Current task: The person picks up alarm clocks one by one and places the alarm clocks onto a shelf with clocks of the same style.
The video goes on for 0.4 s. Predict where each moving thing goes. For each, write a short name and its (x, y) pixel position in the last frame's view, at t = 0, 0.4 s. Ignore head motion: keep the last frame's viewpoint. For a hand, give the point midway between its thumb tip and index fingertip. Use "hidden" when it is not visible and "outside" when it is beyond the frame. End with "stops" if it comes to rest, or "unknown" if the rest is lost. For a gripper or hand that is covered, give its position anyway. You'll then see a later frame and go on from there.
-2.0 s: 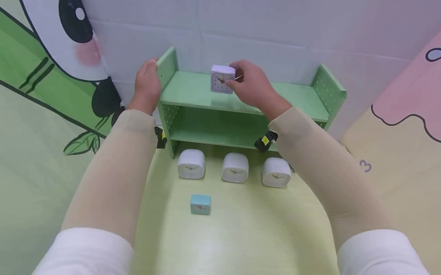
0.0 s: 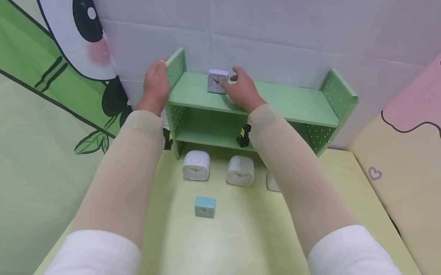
right hand: (221, 75) (230, 86)

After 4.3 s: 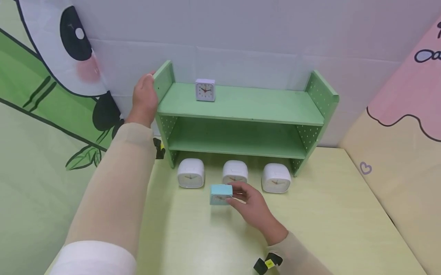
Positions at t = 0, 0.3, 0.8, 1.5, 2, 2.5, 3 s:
small turquoise square alarm clock: (221, 195) (230, 191) (247, 177) (269, 155) (283, 122) (286, 104) (275, 93)
right hand: (221, 192) (230, 187) (247, 174) (270, 151) (284, 119) (286, 99) (275, 88)

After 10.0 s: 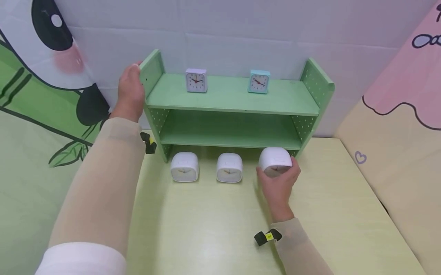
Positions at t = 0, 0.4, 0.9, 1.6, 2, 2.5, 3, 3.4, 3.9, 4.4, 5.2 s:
white rounded alarm clock: (275, 163) (284, 158) (291, 142) (273, 129) (270, 125) (268, 123) stops
right hand: (269, 162) (276, 157) (284, 141) (266, 126) (263, 123) (261, 122) (259, 119) (259, 120) (261, 121) (265, 125) (241, 155)

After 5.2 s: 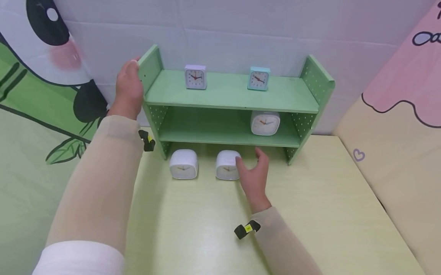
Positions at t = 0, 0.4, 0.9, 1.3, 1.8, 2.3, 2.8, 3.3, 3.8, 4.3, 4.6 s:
white rounded alarm clock: (228, 165) (228, 165) (228, 165) (229, 164) (228, 164) (228, 164) (230, 163) (232, 161) (234, 154) (231, 135) (228, 127)
right hand: (241, 152) (231, 158) (226, 161) (223, 163) (222, 162) (222, 162) (224, 162) (226, 160) (226, 153) (224, 135) (221, 126)

